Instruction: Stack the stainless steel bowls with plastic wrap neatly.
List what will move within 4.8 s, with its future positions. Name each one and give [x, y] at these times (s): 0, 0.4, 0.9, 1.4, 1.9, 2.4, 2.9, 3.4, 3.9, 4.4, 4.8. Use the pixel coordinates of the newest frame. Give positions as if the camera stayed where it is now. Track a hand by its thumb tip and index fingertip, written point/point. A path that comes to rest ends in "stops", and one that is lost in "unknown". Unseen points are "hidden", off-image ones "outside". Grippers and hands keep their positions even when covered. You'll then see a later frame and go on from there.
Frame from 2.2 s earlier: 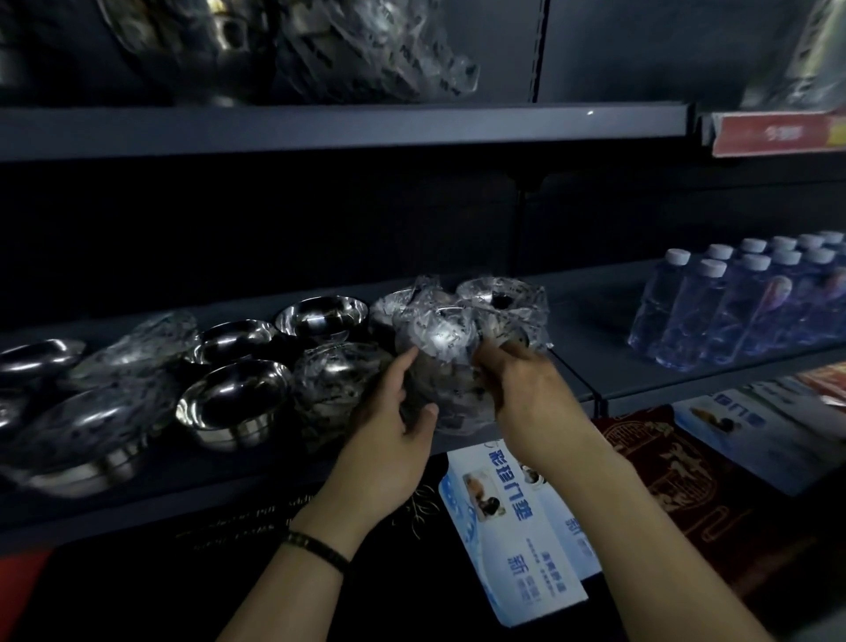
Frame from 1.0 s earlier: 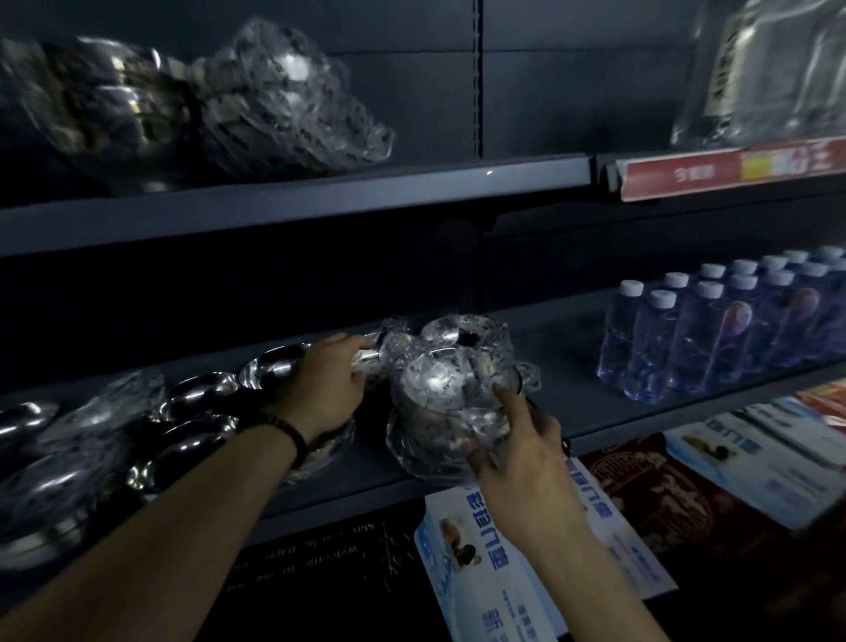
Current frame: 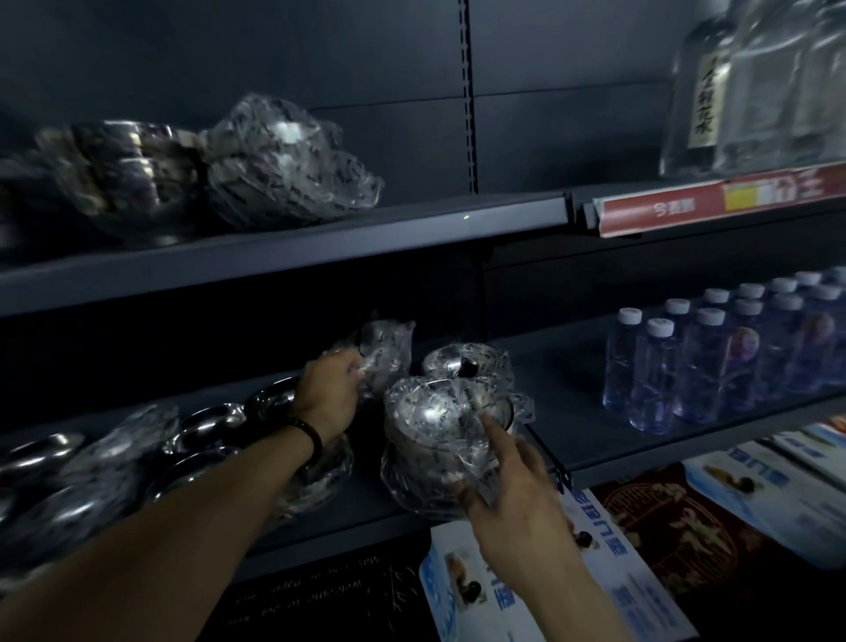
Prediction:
steel bowl in printed plastic wrap: [443, 443] [443, 443] [443, 443] [443, 443] [443, 443] [443, 443] [443, 443] [443, 443] [443, 443] [443, 443] [415, 436]
steel bowl in printed plastic wrap: [374, 355] [404, 325] [407, 393] [399, 390] [368, 404] [368, 404] [368, 404] [368, 404] [368, 404] [368, 404] [390, 409]
steel bowl in printed plastic wrap: [468, 367] [468, 367] [468, 367] [468, 367] [468, 367] [482, 373] [501, 388] [431, 339] [378, 373] [379, 374] [388, 370]
left hand: [354, 374]/[351, 384] [370, 347]/[366, 356] [388, 420]/[400, 422] [379, 426]/[405, 424] [399, 473]/[396, 407] [400, 472]/[391, 397] [400, 479]/[376, 398] [390, 513]/[372, 419] [358, 484]/[292, 396] [367, 467]/[306, 385] [370, 457]/[325, 385]
right hand: [460, 484]/[485, 405] [447, 492]/[470, 409] [414, 498]/[443, 434] [405, 510]/[439, 429] [467, 459]/[461, 435] [484, 416]/[481, 373] [523, 399]/[532, 390] [457, 358]/[455, 355] [399, 392]/[386, 388] [399, 394]/[391, 380] [402, 473]/[431, 420]

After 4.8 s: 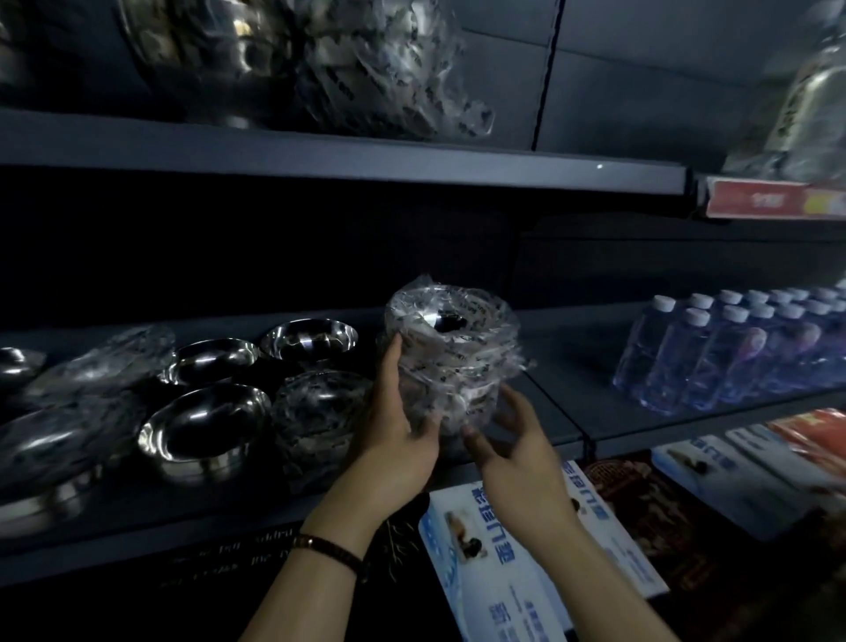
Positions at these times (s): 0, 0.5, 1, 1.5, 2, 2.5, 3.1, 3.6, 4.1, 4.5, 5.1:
steel bowl in printed plastic wrap: [453, 394] [474, 392] stops
steel bowl in printed plastic wrap: [453, 361] [481, 354] stops
steel bowl in printed plastic wrap: [451, 322] [480, 316] stops
small steel bowl in printed plastic wrap: [321, 417] [321, 417] [321, 417] [321, 417] [329, 417] [302, 377] [197, 403] [199, 409] stops
deep shiny steel bowl: [309, 344] [309, 344] [309, 344] [309, 344] [309, 344] [309, 344] [309, 344] [309, 344] [310, 352] [320, 356] [351, 296]
left hand: [438, 407]/[403, 326] [460, 418]/[443, 340] [388, 410]/[403, 393] [306, 452]/[300, 410] [218, 476]/[246, 441] [196, 476]/[186, 432] [194, 471]/[124, 401] [188, 456]/[188, 441] [203, 441]/[211, 423] [237, 433]/[246, 407] [357, 414]/[279, 300]
right hand: [469, 427]/[498, 377] [479, 431]/[504, 377] [484, 423]/[505, 378] [403, 464]/[448, 405] [352, 463]/[356, 424] [324, 420]/[321, 410] [237, 438]/[225, 414] [234, 448]/[235, 415] [329, 401]/[320, 354] [338, 390]/[325, 360] [385, 323]/[385, 312]

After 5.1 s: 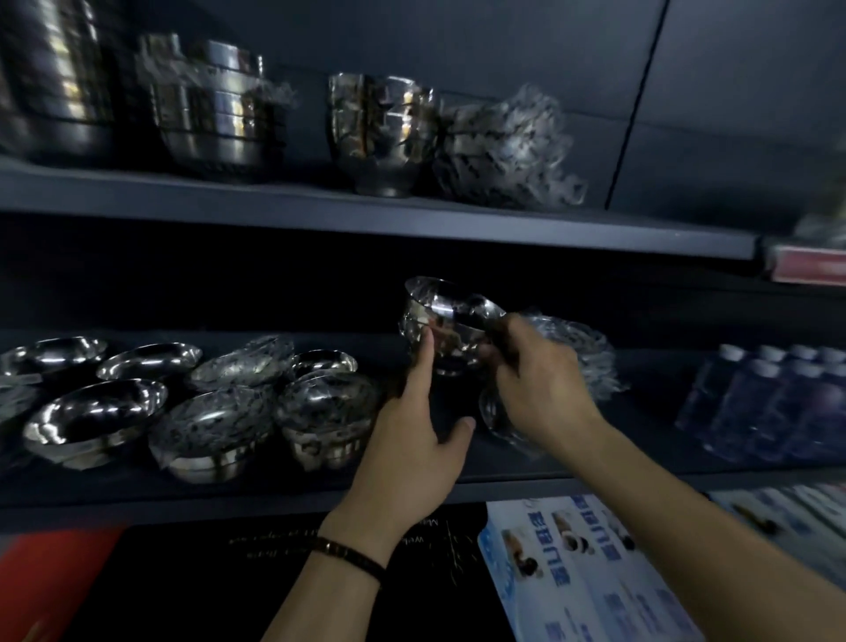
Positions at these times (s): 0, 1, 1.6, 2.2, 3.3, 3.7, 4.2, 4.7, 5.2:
deep shiny steel bowl: [452, 324] [552, 334] [559, 331] stops
wide steel bowl with plastic wrap on top: [211, 433] [211, 433] [211, 433] [211, 433] [217, 430] [220, 405] [329, 378] [329, 393] [278, 363]
left hand: [472, 417]/[427, 326] [583, 435]/[531, 359] [588, 445]/[544, 374] [452, 504]/[451, 478] [215, 477]/[211, 469] [214, 444]/[221, 428] [323, 412]/[333, 415] [330, 423]/[339, 417] [281, 400]/[291, 402]
right hand: [490, 349]/[491, 340] [596, 352]/[589, 333] [603, 371]/[633, 330] [490, 473]/[492, 440] [333, 445]/[343, 427] [349, 454]/[363, 414] [364, 457]/[393, 403] [366, 461]/[398, 402] [352, 464]/[370, 402]

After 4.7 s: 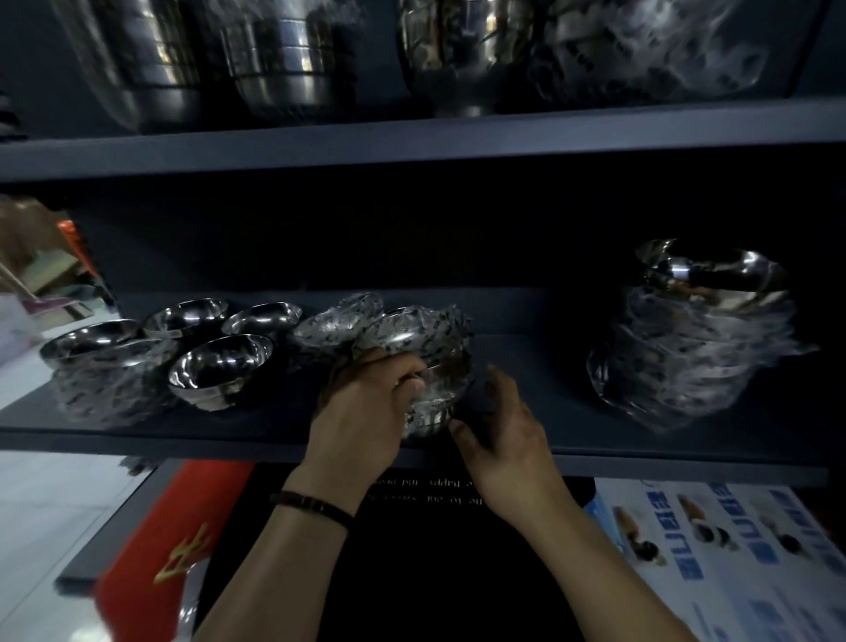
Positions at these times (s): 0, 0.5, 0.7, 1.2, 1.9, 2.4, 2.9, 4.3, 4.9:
wide steel bowl with plastic wrap on top: [415, 349] [361, 318] [304, 342] [299, 375] [305, 386] stops
small shiny steel bowl: [411, 323] [411, 323] [411, 323] [411, 323] [408, 323] [487, 351] [466, 320] [444, 356] [454, 355]
steel bowl in loose plastic wrap: [337, 326] [337, 326] [337, 326] [337, 326] [337, 326] [337, 326] [337, 326] [337, 326] [352, 309]
left hand: [416, 380]/[424, 375] [365, 354]/[375, 357] [308, 384]/[319, 374] [311, 416]/[312, 402] [380, 405]/[372, 395] [381, 405]/[374, 403] [398, 403]/[394, 397] [413, 385]/[401, 333] [364, 327]/[366, 319]
right hand: [455, 422]/[489, 360] [440, 424]/[458, 360] [431, 422]/[448, 369] [421, 423]/[434, 373] [440, 372]/[438, 326] [513, 376]/[504, 364] [487, 359]/[486, 350] [456, 386]/[464, 374] [452, 398]/[471, 366]

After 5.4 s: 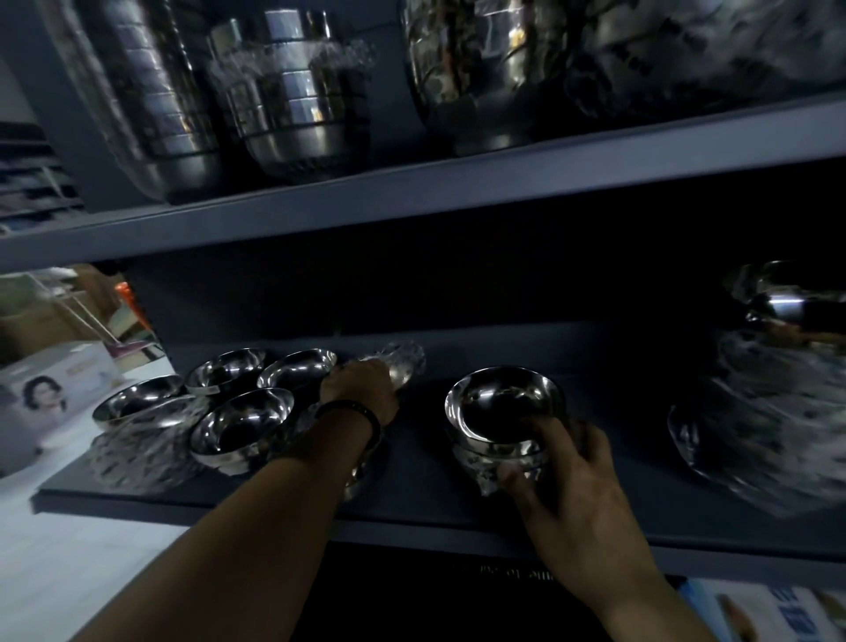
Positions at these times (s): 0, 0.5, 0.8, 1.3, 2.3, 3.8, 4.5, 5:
small steel bowl in printed plastic wrap: [500, 453] [500, 453] [500, 453] [500, 453] [551, 447] [523, 443] stops
shiny steel bowl: [492, 477] [492, 477] [492, 477] [492, 477] [548, 471] [519, 468] stops
small shiny steel bowl: [504, 412] [504, 412] [504, 412] [504, 412] [548, 422] [524, 423] stops
steel bowl in loose plastic wrap: [390, 367] [412, 337] [456, 304] [505, 381] [548, 383] [560, 374] stops
ridged shiny steel bowl: [297, 371] [297, 371] [297, 371] [297, 371] [297, 371] [297, 371] [318, 358] [335, 348]
left hand: [386, 397]/[370, 377] [405, 354]/[401, 355] [440, 331]/[434, 334] [500, 426]/[492, 433] [482, 451]/[500, 411] [267, 475]/[273, 451] unknown
right hand: [506, 470]/[520, 411] [496, 485]/[560, 391] [508, 485]/[568, 395] [523, 502]/[579, 417] [538, 515]/[543, 503] [335, 448]/[335, 424] unknown

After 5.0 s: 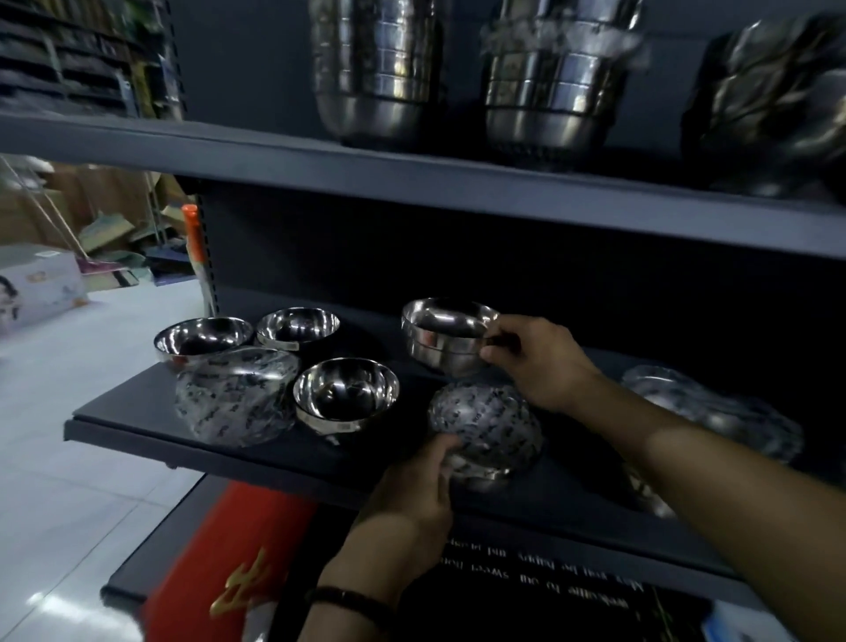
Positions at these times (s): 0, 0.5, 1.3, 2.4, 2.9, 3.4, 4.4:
ridged shiny steel bowl: [449, 335] [509, 415] [519, 421] hidden hidden [480, 429] [480, 429]
steel bowl with white label: [299, 331] [299, 331] [299, 331] [299, 331] [298, 329] [328, 313] [355, 368]
left hand: [448, 467]/[462, 436] [468, 477]/[452, 415] [478, 466]/[474, 420] [336, 455]/[327, 395] unknown
right hand: [484, 351]/[489, 354] [550, 441]/[543, 443] [543, 460]/[540, 454] [357, 352]/[357, 346] [316, 352]/[318, 341] [348, 321]/[351, 313] [355, 406]/[373, 410]

